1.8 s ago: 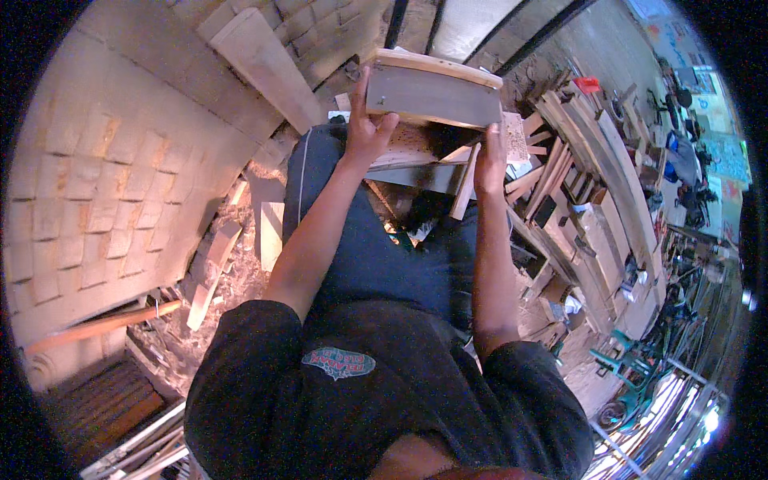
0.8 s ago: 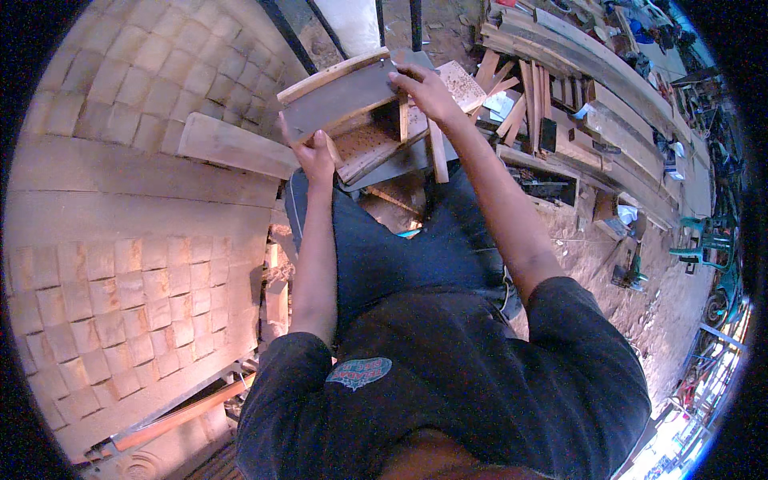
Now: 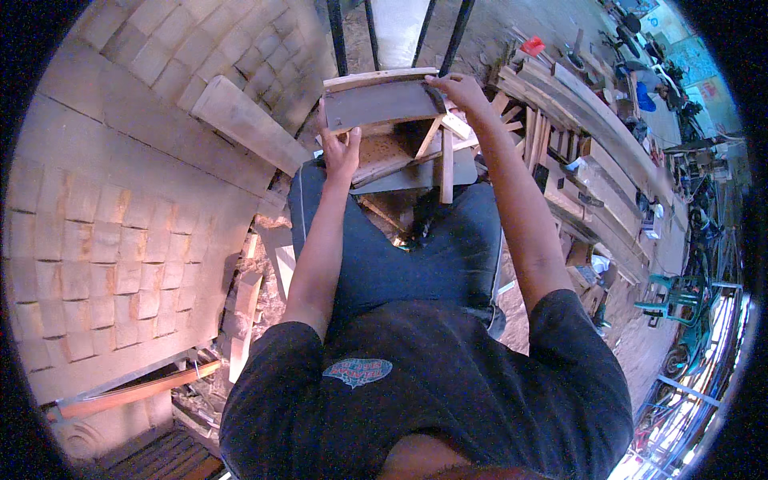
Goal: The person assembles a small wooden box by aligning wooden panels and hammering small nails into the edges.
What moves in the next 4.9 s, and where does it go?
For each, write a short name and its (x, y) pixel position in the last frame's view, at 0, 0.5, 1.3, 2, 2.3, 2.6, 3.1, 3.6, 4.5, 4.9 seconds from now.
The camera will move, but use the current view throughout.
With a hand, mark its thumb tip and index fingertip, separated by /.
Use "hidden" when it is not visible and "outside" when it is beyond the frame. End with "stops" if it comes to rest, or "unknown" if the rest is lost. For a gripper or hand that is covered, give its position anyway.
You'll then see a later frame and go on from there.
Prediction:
left hand: (358, 131)/(327, 105) (363, 127)/(325, 103) (370, 124)/(330, 99) (371, 125)/(329, 100) (376, 126)/(332, 101) (378, 126)/(333, 100) (380, 125)/(334, 99) (378, 127)/(334, 102) (373, 133)/(337, 105) (371, 128)/(333, 103)
right hand: (426, 78)/(436, 87) (433, 81)/(444, 76) (437, 80)/(443, 79) (385, 81)/(387, 70) (342, 91)/(337, 88) (344, 91)/(340, 90) (344, 92)/(343, 87) (355, 118)/(351, 113) (349, 128)/(348, 120) (406, 121)/(410, 103)

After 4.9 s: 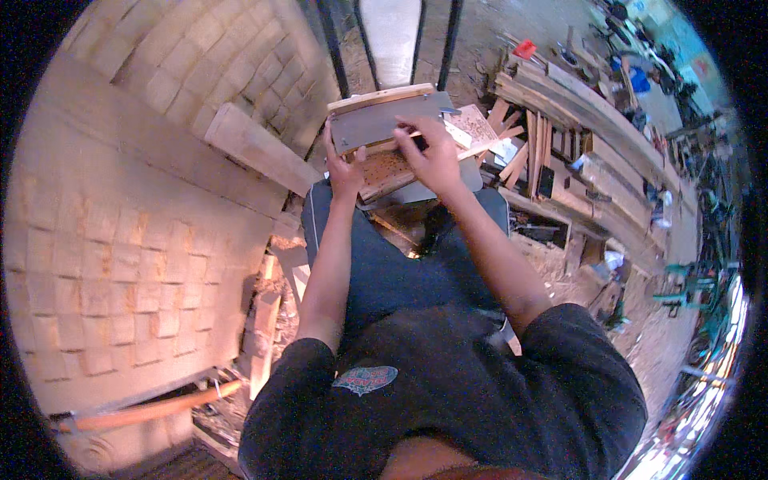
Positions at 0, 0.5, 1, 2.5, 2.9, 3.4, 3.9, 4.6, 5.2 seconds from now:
left hand: (368, 145)/(330, 124) (348, 146)/(319, 124) (347, 149)/(317, 129) (354, 153)/(319, 132) (340, 146)/(320, 125) (337, 143)/(333, 136) stops
right hand: (400, 134)/(401, 116) (437, 126)/(432, 118) (425, 127)/(424, 118) (435, 124)/(427, 120) (428, 123)/(429, 114) stops

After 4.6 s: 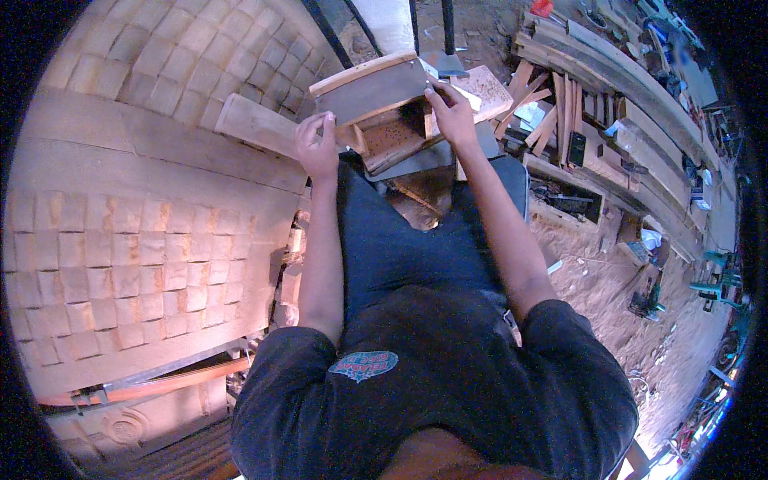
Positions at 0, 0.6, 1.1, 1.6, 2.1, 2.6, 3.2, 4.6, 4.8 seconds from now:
hammer with wooden handle: (460, 170) (460, 170) (460, 170) (460, 170) (460, 170) (460, 170) (460, 170) (457, 116) (478, 115)
left hand: (331, 118)/(328, 116) (333, 116)/(330, 113) (338, 117)/(336, 112) (350, 121)/(339, 107) (359, 123)/(334, 105) (359, 126)/(339, 104) (358, 123)/(340, 102) (340, 130)/(328, 106) (343, 127)/(331, 103)
right hand: (426, 91)/(427, 82) (430, 92)/(431, 80) (436, 90)/(437, 80) (443, 90)/(444, 79) (443, 91)/(443, 81) (433, 52)/(435, 53) (421, 56)/(431, 53) (452, 144)/(453, 147) (467, 138)/(453, 139)

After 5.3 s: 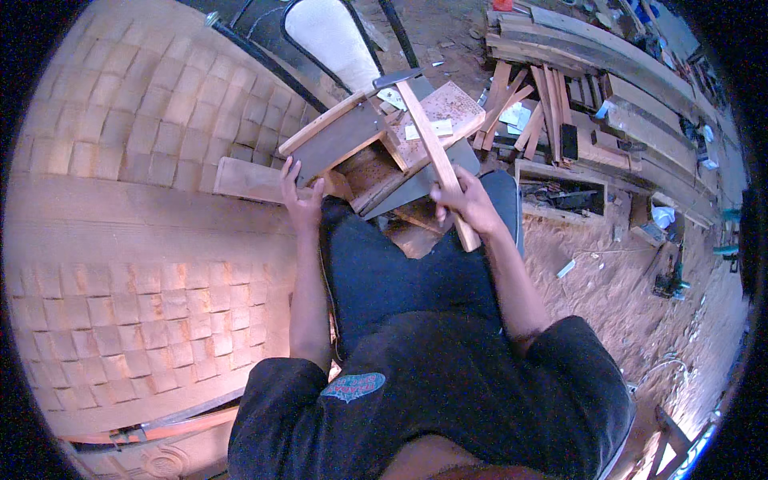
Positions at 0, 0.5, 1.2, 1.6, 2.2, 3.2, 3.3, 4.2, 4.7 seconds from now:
hammer with wooden handle: (434, 154) (434, 149) (397, 97) (389, 107) (455, 164) (447, 217) (448, 214) (324, 146) (333, 143)
left hand: (322, 179)/(300, 163) (320, 167)/(303, 163) (328, 165)/(309, 161) (329, 166)/(308, 161) (321, 168)/(304, 161) (285, 171)/(290, 161) (304, 168)/(303, 156) (336, 172)/(313, 159) (332, 169)/(310, 158)
right hand: (434, 184)/(430, 171) (429, 178)/(438, 169) (391, 113)/(400, 116) (381, 121)/(392, 121) (445, 168)/(453, 171) (441, 219)/(444, 224) (442, 223)/(444, 222) (350, 156)/(349, 140) (358, 157)/(360, 137)

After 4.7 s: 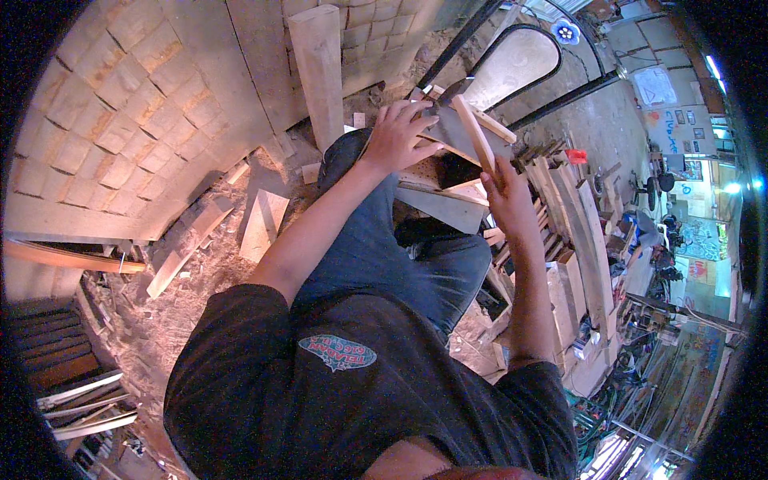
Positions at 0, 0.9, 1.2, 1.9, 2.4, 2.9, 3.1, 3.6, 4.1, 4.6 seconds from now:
left hand: (439, 146)/(435, 119) (437, 144)/(433, 119) (436, 146)/(435, 117) (436, 147)/(435, 119) (436, 149)/(437, 120) (437, 148)/(436, 118) (434, 148)/(438, 118) (423, 143)/(436, 115) stops
right hand: (483, 175)/(492, 164) (480, 171)/(489, 157) (474, 171)/(481, 161) (473, 173)/(483, 167) (472, 174)/(479, 168) (469, 178)/(475, 171) (470, 176)/(477, 169) (471, 174)/(479, 173) (478, 170)/(483, 167) (479, 165)/(485, 168)

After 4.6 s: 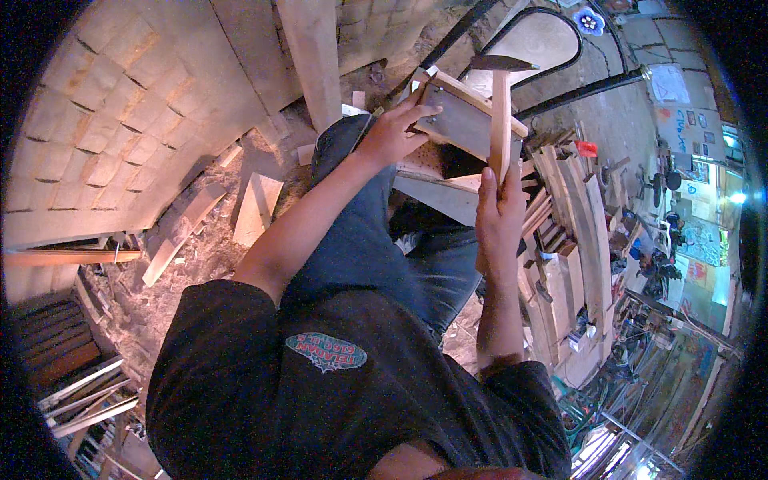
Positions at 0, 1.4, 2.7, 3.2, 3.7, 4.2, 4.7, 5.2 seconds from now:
hammer with wooden handle: (500, 134) (509, 133) (516, 136) (491, 147) (498, 145) (502, 136) (512, 196) (496, 265)
right hand: (487, 167)/(493, 169) (496, 166)/(502, 174) (499, 171)/(505, 174) (489, 177)/(499, 183) (490, 176)/(497, 174) (500, 170)/(506, 176) (499, 217)/(496, 222) (488, 273)/(480, 275)

